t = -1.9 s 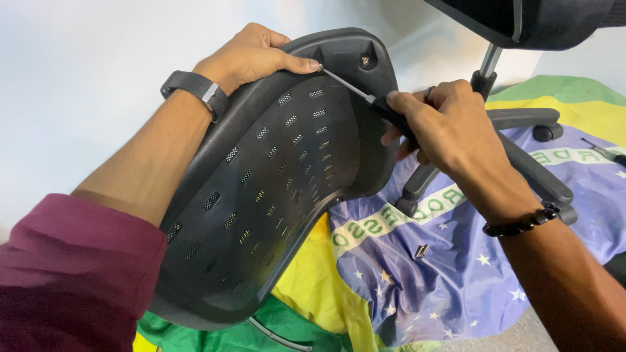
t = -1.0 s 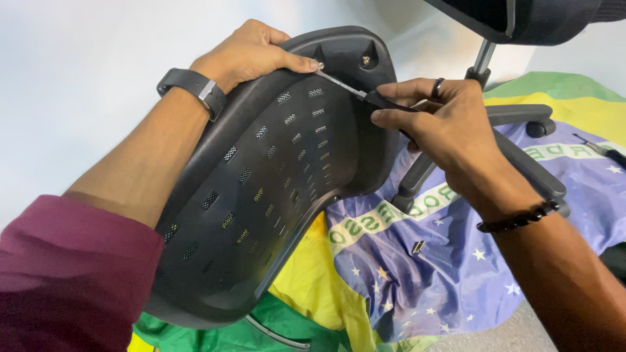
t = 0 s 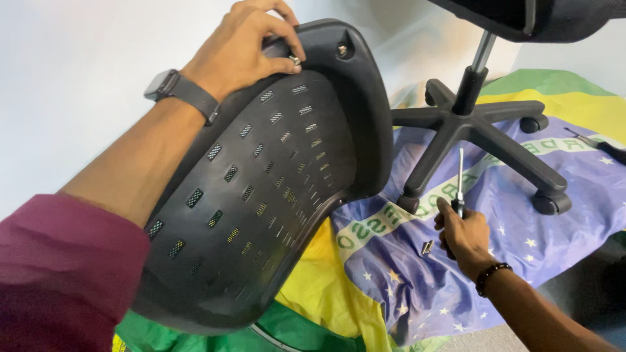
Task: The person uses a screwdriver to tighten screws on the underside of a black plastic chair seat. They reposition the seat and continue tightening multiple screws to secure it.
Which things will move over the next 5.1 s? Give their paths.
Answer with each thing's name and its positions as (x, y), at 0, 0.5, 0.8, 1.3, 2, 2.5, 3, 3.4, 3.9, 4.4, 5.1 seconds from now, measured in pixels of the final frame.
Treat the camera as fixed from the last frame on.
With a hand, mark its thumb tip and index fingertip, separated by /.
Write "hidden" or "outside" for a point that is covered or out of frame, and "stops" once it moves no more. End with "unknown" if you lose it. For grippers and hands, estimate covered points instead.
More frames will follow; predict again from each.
black plastic chair seat: (259, 178) (270, 162) (275, 154) (273, 166) (234, 198) (216, 186) (224, 189) (222, 191) (222, 193) (226, 194) (235, 190)
black-handled screwdriver: (459, 203) (438, 229) (439, 226) (440, 238) (390, 103) (325, 75) (338, 79) (341, 78) (341, 78) (347, 78) (347, 81)
silver screw: (295, 61) (308, 56) (307, 48) (303, 61) (270, 88) (240, 88) (250, 89) (258, 90) (258, 94) (263, 96) (266, 94)
left hand: (299, 71)/(300, 55) (313, 75)/(317, 60) (314, 65)/(306, 47) (308, 74)/(293, 53) (277, 89)/(262, 96) (243, 87)/(243, 106) (257, 88)/(274, 102) (261, 88)/(281, 106) (251, 87)/(288, 108) (255, 88)/(287, 119) (274, 88)/(281, 119)
right hand: (440, 201)/(437, 223) (420, 237)/(436, 237) (424, 237)/(438, 242) (433, 240)/(430, 244) (343, 142)/(363, 136) (298, 111)/(327, 117) (311, 113)/(340, 119) (312, 112)/(344, 121) (312, 114)/(347, 123) (316, 115)/(348, 123) (319, 112)/(347, 121)

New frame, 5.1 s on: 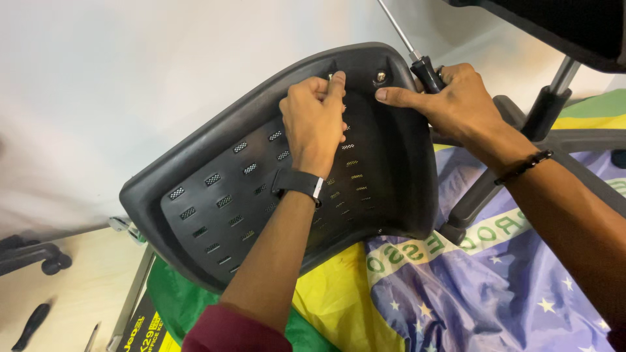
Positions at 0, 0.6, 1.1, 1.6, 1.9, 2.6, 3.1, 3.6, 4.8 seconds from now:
black-handled screwdriver: (421, 66) (423, 64) (434, 68) (434, 69) (435, 68) (438, 68) (436, 66) (436, 67) (431, 72)
left hand: (341, 70)/(344, 104) (337, 58)/(335, 95) (343, 68)/(355, 98) (343, 66)/(352, 96) (351, 65)/(351, 99) (342, 62)/(360, 85) (342, 67)/(359, 92) (349, 72)/(339, 106) (332, 73)/(363, 91)
right hand: (385, 98)/(414, 109) (386, 103)/(428, 112) (393, 104)/(443, 122) (395, 107)/(443, 123) (395, 106)/(443, 123) (395, 105)/(442, 120) (394, 105)/(434, 121) (394, 105)/(444, 122) (389, 111)/(436, 126)

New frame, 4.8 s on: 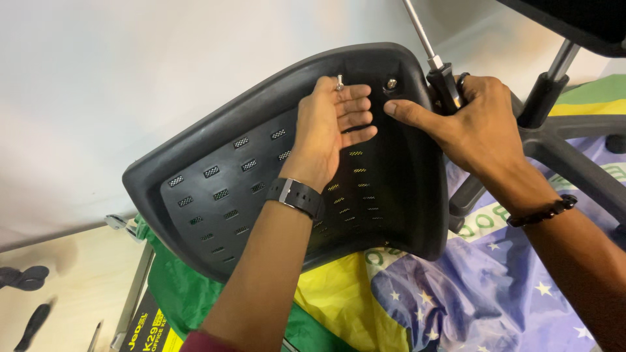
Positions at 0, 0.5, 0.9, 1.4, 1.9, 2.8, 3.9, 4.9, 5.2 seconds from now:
black-handled screwdriver: (439, 71) (436, 74) (438, 73) (442, 72) (439, 71) (440, 73) (443, 71) (440, 66) (501, 35)
silver screw: (339, 83) (341, 89) (342, 85) (344, 81) (344, 82) (343, 86) (359, 79) (343, 108) (352, 107)
left hand: (336, 74)/(368, 92) (338, 74)/(357, 98) (342, 80)/(355, 100) (352, 79)/(351, 106) (344, 72)/(350, 99) (337, 72)/(360, 95) (346, 64)/(366, 92) (338, 109)/(333, 105) (343, 121)/(337, 117)
right hand: (395, 112)/(444, 127) (394, 114)/(440, 128) (395, 115)/(447, 129) (399, 114)/(449, 129) (396, 113)/(444, 127) (398, 116)/(442, 126) (400, 114)/(448, 125) (399, 107)/(444, 114) (421, 85)/(445, 83)

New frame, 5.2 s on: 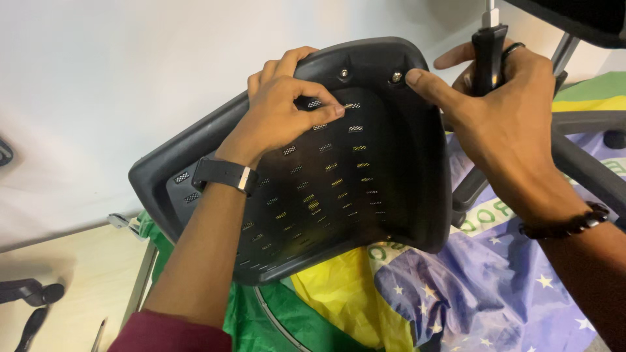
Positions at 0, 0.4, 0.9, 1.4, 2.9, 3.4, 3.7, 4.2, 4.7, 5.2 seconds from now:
black plastic chair seat: (301, 166) (303, 169) (302, 165) (304, 170) (303, 151) (303, 151) (307, 168) (318, 186) (333, 191) (334, 194)
black-handled screwdriver: (489, 35) (396, 77) (359, 106) (412, 189) (369, 255) (365, 253) (418, 235) (521, 146) (510, 121) (511, 122)
silver screw: (347, 107) (349, 113) (343, 126) (380, 196) hidden hidden hidden hidden hidden hidden
silver screw: (396, 76) (396, 76) (396, 76) (396, 76) (396, 76) (396, 76) (396, 76) (396, 76) (439, 68) (437, 74)
left hand: (339, 121)/(333, 116) (339, 126)/(335, 119) (339, 136)/(332, 124) (340, 107)/(310, 76) (342, 70)/(323, 37) (338, 73)/(322, 42) (360, 74)/(386, 36) (386, 83)/(436, 44) (429, 86)/(432, 45) (433, 87)/(431, 42)
right hand: (413, 84)/(437, 82) (367, 113)/(376, 106) (346, 125)/(361, 133) (395, 203)/(404, 206) (370, 272)/(374, 273) (369, 268)/(375, 259) (417, 244)/(423, 263) (531, 165)/(491, 181) (514, 135)/(514, 171) (542, 133)/(530, 180)

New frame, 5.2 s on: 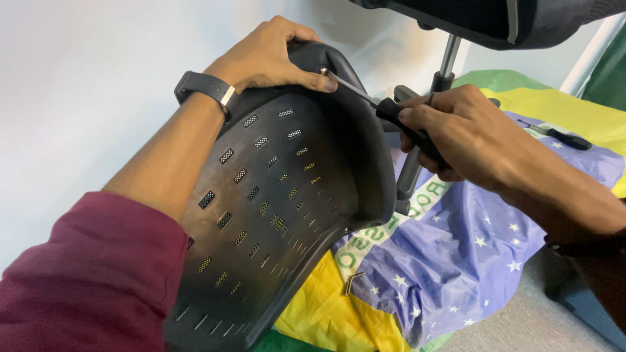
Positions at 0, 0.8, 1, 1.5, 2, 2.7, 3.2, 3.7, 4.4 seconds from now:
black-handled screwdriver: (384, 108) (388, 110) (397, 105) (389, 113) (387, 107) (397, 104) (390, 112) stops
silver screw: (324, 71) (324, 78) (329, 76) (326, 73) (322, 75) (326, 76) (328, 80) (333, 80) (333, 83)
left hand: (326, 92)/(318, 58) (326, 99)/(313, 65) (327, 99)/(311, 66) (323, 97)/(295, 78) (320, 98)/(297, 79) (321, 98)/(298, 78) (322, 102)/(301, 81) stops
right hand: (404, 111)/(407, 148) (404, 120)/(413, 137) (400, 123)/(406, 97) (403, 117)/(408, 148) (395, 131)/(401, 105) (398, 126)/(406, 97) (414, 115)/(401, 143) (410, 123)/(399, 105) (404, 131)/(404, 105)

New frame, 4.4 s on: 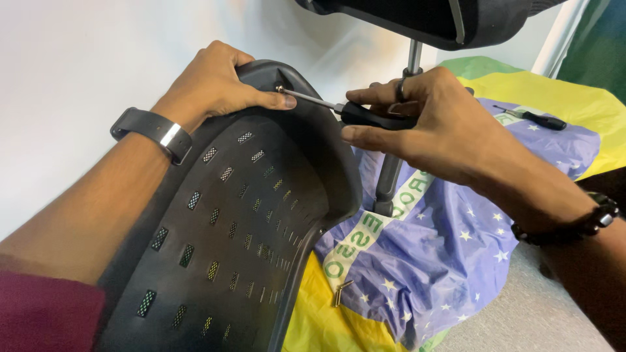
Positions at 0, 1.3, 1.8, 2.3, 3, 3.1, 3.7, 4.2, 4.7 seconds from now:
black plastic chair seat: (229, 223) (228, 222) (224, 223) (220, 227) (214, 228) (213, 228) (203, 233) (202, 234) (205, 229)
black-handled screwdriver: (349, 111) (340, 109) (340, 106) (341, 107) (340, 116) (338, 117) (329, 115) (325, 121) (329, 117)
silver screw: (280, 89) (273, 85) (269, 85) (267, 92) (265, 97) (264, 98) (254, 98) (251, 100) (252, 95)
left hand: (283, 110)/(260, 90) (278, 107)/(254, 87) (277, 106)/(253, 86) (274, 114)/(252, 94) (273, 120)/(252, 99) (273, 120)/(251, 101) (262, 123)/(238, 96) (260, 124)/(234, 96) (262, 117)/(235, 90)
right hand: (360, 131)/(359, 103) (358, 113)/(364, 131) (362, 101)/(347, 112) (353, 130)/(355, 103) (352, 128)/(362, 121) (356, 121)/(371, 134) (353, 125)/(368, 138) (344, 136)/(352, 138) (351, 133)/(353, 130)

